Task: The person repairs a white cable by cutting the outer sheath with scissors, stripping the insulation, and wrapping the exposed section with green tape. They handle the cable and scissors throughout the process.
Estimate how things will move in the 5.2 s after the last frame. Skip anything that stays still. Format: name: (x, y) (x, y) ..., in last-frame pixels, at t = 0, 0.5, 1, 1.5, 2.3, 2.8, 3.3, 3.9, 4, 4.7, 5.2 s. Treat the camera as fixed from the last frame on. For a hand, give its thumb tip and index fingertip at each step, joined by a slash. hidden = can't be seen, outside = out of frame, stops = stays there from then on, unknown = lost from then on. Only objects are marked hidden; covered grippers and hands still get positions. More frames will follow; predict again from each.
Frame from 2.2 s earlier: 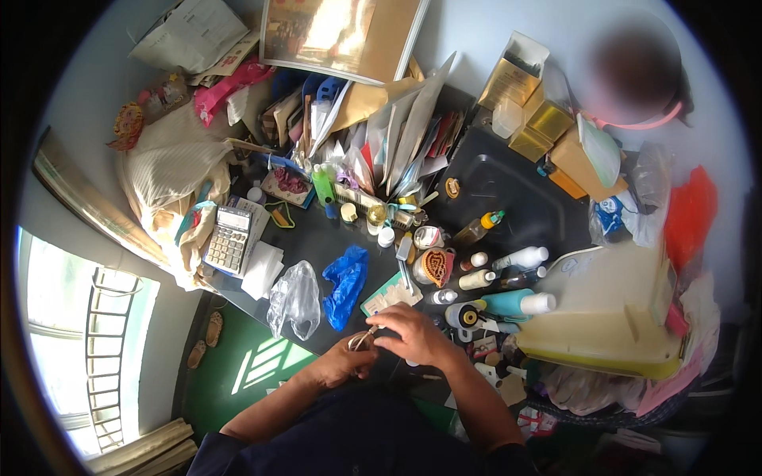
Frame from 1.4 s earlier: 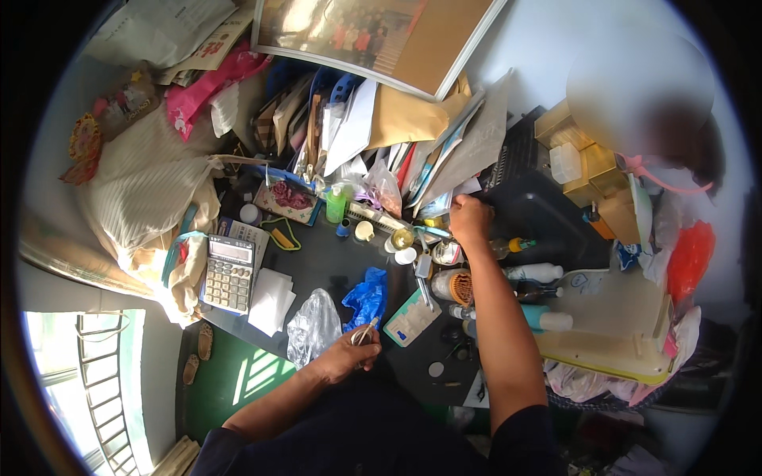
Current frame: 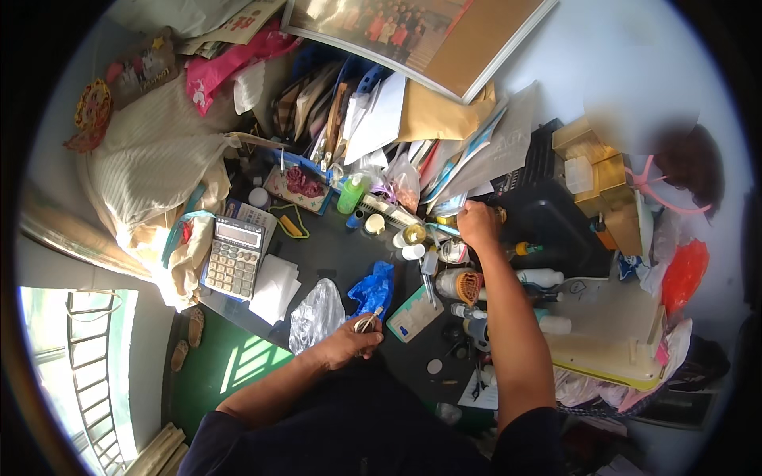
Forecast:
beige coiled cable: (366, 322) (374, 326) (372, 315) (378, 322) (373, 342) (376, 354) (372, 351) (383, 347) (384, 349) stops
white coiled cable: hidden (480, 207) (458, 265) (428, 318) (395, 360) (389, 363) (382, 353) (391, 351) stops
left hand: (383, 338)/(380, 334) (389, 340)/(385, 336) (386, 314)/(389, 307) (380, 325)/(397, 309) (359, 343)/(403, 329) (376, 383)/(408, 344) (393, 378)/(406, 346) (394, 364)/(398, 342) (394, 366)/(395, 343) (396, 363)/(399, 338) (397, 358)/(399, 322)
right hand: (463, 208)/(464, 211) (485, 212)/(487, 207) (477, 275)/(484, 264) (450, 324)/(454, 304) (421, 353)/(414, 338) (407, 360)/(400, 354) (401, 358)/(397, 349) (385, 359)/(393, 338) stops

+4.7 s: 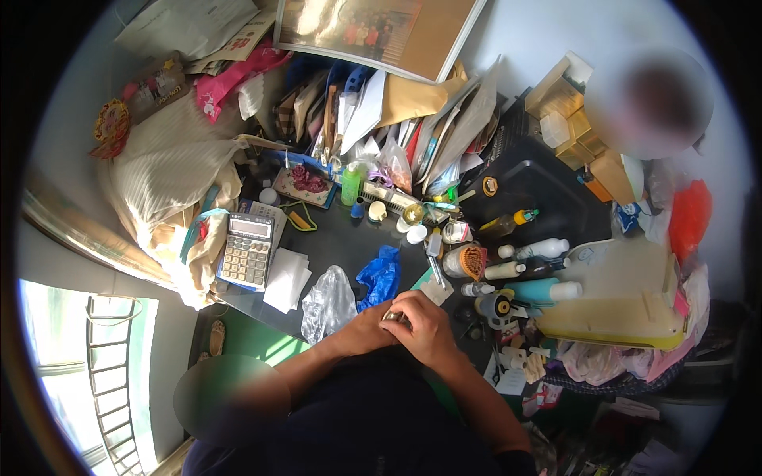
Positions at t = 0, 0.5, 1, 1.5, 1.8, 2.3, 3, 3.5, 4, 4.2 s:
beige coiled cable: (391, 317) (394, 316) (401, 315) (399, 317) (393, 321) (391, 306) (401, 317) (404, 327) hidden hidden
left hand: (404, 336)/(405, 312) (403, 330)/(403, 292) (403, 329)/(396, 291) (396, 338)/(391, 313) (393, 337)/(396, 313) (398, 323)/(395, 335) (401, 337)/(398, 343) (406, 346)/(399, 335) (407, 337)/(394, 332) (412, 337)/(396, 329)
right hand: (386, 322)/(395, 306) (387, 326)/(393, 307) (388, 324)/(402, 313) (386, 325)/(398, 313) (385, 329)/(393, 311) (407, 316)/(411, 292) (410, 328)/(417, 300) (405, 329)/(413, 321) (400, 323)/(406, 317) (403, 322)/(406, 317)

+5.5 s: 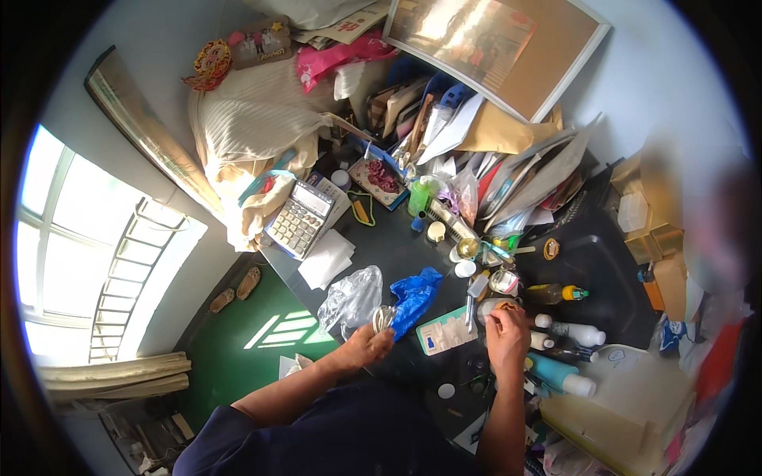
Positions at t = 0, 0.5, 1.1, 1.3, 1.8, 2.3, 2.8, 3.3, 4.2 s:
beige coiled cable: (381, 319) (348, 307) (302, 272) (302, 263) (301, 220) (331, 246) (364, 277) (374, 286) (378, 279)
white coiled cable: (387, 318) (353, 306) (307, 269) (309, 261) (309, 216) (341, 244) (372, 278) (382, 287) (387, 279)
short white cable: hidden hidden hidden (381, 135) (379, 148) (350, 254) (383, 268) (393, 265) (388, 279)
left hand: (389, 330)/(385, 349) (357, 315)/(356, 333) (308, 277)/(308, 293) (309, 270)/(311, 283) (307, 220)/(314, 246) (335, 256)/(354, 274) (366, 290)/(384, 309) (374, 299)/(390, 320) (382, 288)/(401, 306)
right hand: (489, 319)/(493, 315) (411, 245)/(414, 236) (370, 158)/(374, 157) (386, 136)/(388, 136) (396, 158)/(398, 151) (380, 259)/(377, 246) (405, 264)/(406, 254) (408, 277)/(413, 267) (388, 303)/(393, 288)

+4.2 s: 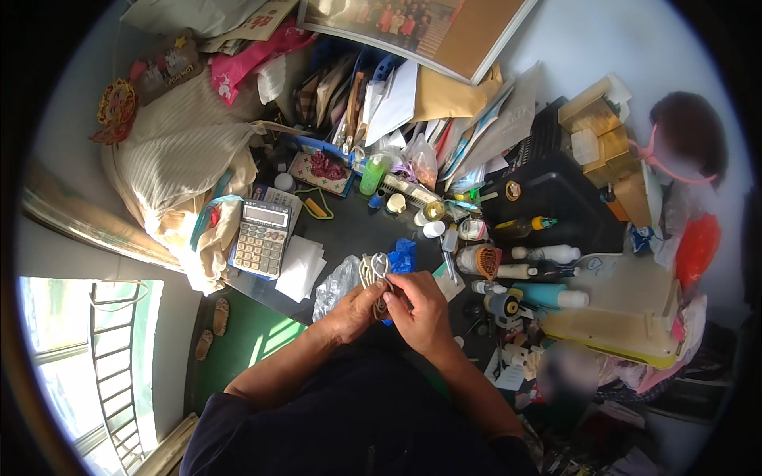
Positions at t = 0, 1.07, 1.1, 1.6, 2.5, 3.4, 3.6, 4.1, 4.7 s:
beige coiled cable: (369, 271) (383, 294) (385, 296) (392, 307) (399, 312) (376, 304) (377, 304) (364, 308) (368, 300)
white coiled cable: (377, 268) (392, 292) (393, 294) (400, 304) (407, 308) (384, 304) (384, 303) (373, 307) (377, 300)
short white cable: (381, 269) (398, 292) (399, 295) (406, 302) (412, 306) (388, 305) (388, 304) (377, 308) (380, 301)
left hand: (378, 279)/(398, 287) (395, 307)/(396, 325) (397, 310)/(395, 328) (398, 318)/(396, 325) (400, 323)/(397, 333) (388, 314)/(391, 329) (388, 315)/(392, 328) (377, 317)/(383, 330) (380, 310)/(385, 325)
right hand: (393, 292)/(393, 277) (397, 306)/(406, 278) (396, 306)/(406, 276) (392, 305)/(400, 298) (401, 306)/(411, 301) (521, 266)/(523, 266) (532, 250)/(534, 248) (504, 198)/(509, 201) (514, 203)/(514, 202)

